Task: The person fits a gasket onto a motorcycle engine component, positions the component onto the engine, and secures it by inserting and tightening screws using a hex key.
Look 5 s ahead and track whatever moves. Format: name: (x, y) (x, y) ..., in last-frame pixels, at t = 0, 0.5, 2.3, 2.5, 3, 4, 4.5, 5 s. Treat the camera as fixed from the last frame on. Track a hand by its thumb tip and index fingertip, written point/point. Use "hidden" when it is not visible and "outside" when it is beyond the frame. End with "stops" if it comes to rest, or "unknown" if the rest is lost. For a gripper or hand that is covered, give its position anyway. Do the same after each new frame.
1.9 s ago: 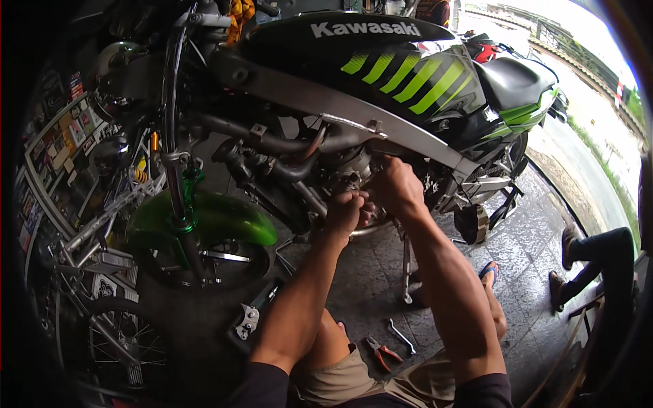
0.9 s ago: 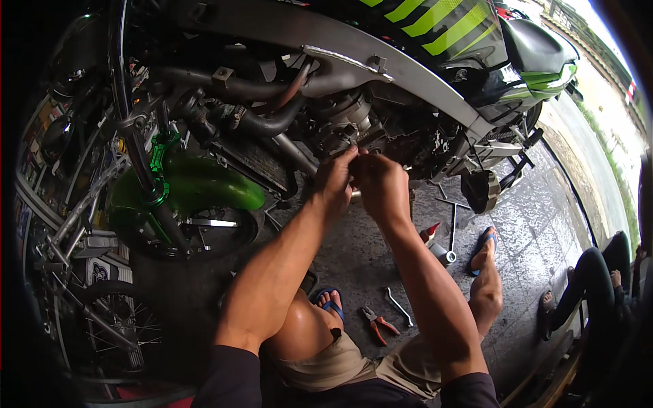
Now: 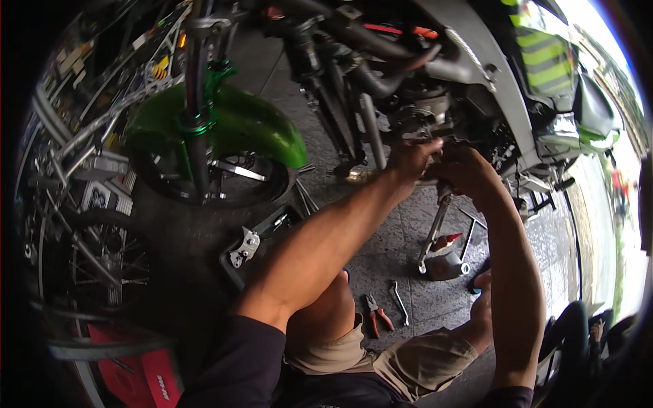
long silver L-shaped hex key: (439, 161) (445, 169) (441, 165) (439, 164) (440, 169) (411, 168) stops
left hand: (443, 138)/(441, 147) (443, 137)/(448, 151) (441, 138)/(445, 155) (438, 138)/(442, 155) (438, 139)/(441, 154) (406, 136)/(414, 157) stops
right hand: (438, 164)/(440, 175) (446, 193)/(451, 182) (451, 181)/(440, 172) (447, 179)/(446, 169) (463, 184)/(446, 193) (426, 190)/(425, 204) (432, 188)/(407, 195) (428, 184)/(410, 184)

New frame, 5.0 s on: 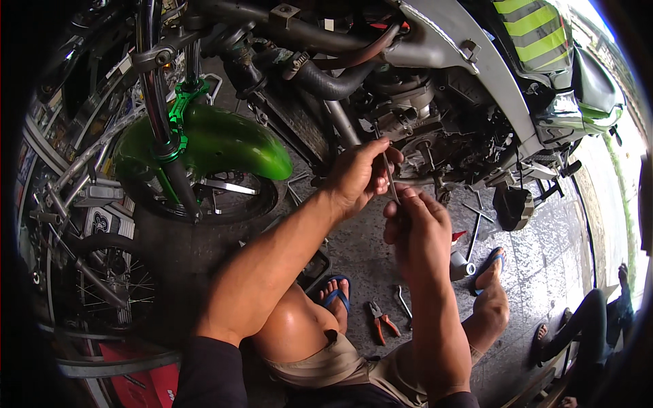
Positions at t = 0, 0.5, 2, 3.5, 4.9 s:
long silver L-shaped hex key: (390, 175) (385, 166) (385, 174) (385, 162) (392, 176)
left hand: (387, 138)/(398, 159) (394, 141)/(390, 160) (387, 132)/(391, 151) (380, 132)/(390, 149) (400, 157)/(393, 167)
right hand: (412, 188)/(392, 190) (384, 212)/(388, 184) (397, 196)/(390, 193) (394, 194)/(403, 202) (394, 207)/(405, 201)

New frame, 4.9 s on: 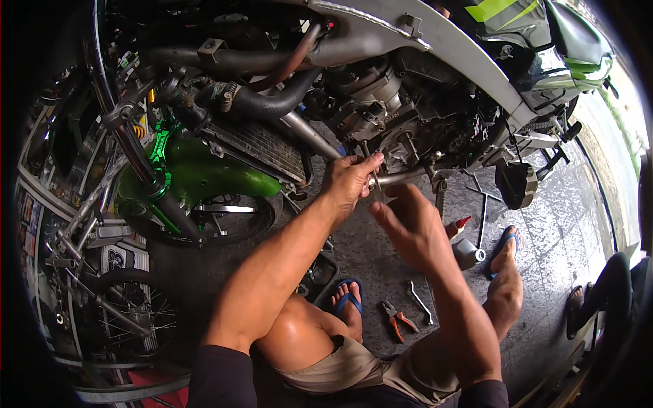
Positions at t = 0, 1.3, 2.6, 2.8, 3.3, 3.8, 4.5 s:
long silver L-shaped hex key: (374, 175) (385, 178) (384, 187) (386, 184) (381, 184) (386, 188) (385, 153)
left hand: (381, 154)/(376, 165) (374, 144)/(375, 149) (376, 148)/(376, 149) (377, 148)/(378, 148) (375, 148)/(377, 147) (390, 164)/(395, 171) (362, 149)/(375, 155)
right hand: (377, 208)/(391, 198) (397, 204)/(403, 187) (393, 209)/(403, 209) (398, 211)/(413, 217) (385, 209)/(397, 231) (394, 209)/(396, 214) (399, 144)/(398, 149)

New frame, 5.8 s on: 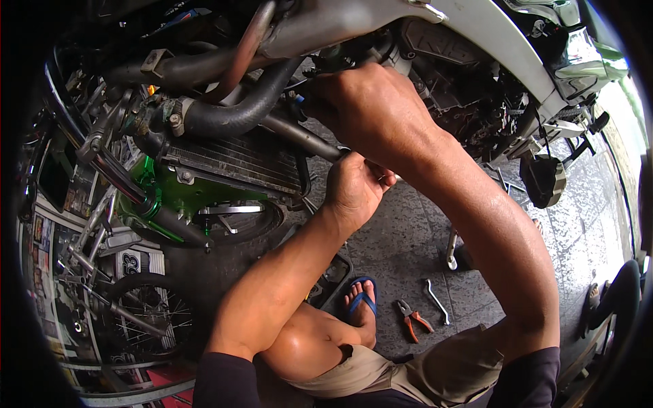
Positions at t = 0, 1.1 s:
long silver L-shaped hex key: (335, 114) (391, 115)
right hand: (335, 107)/(338, 105) (403, 81)/(407, 86)

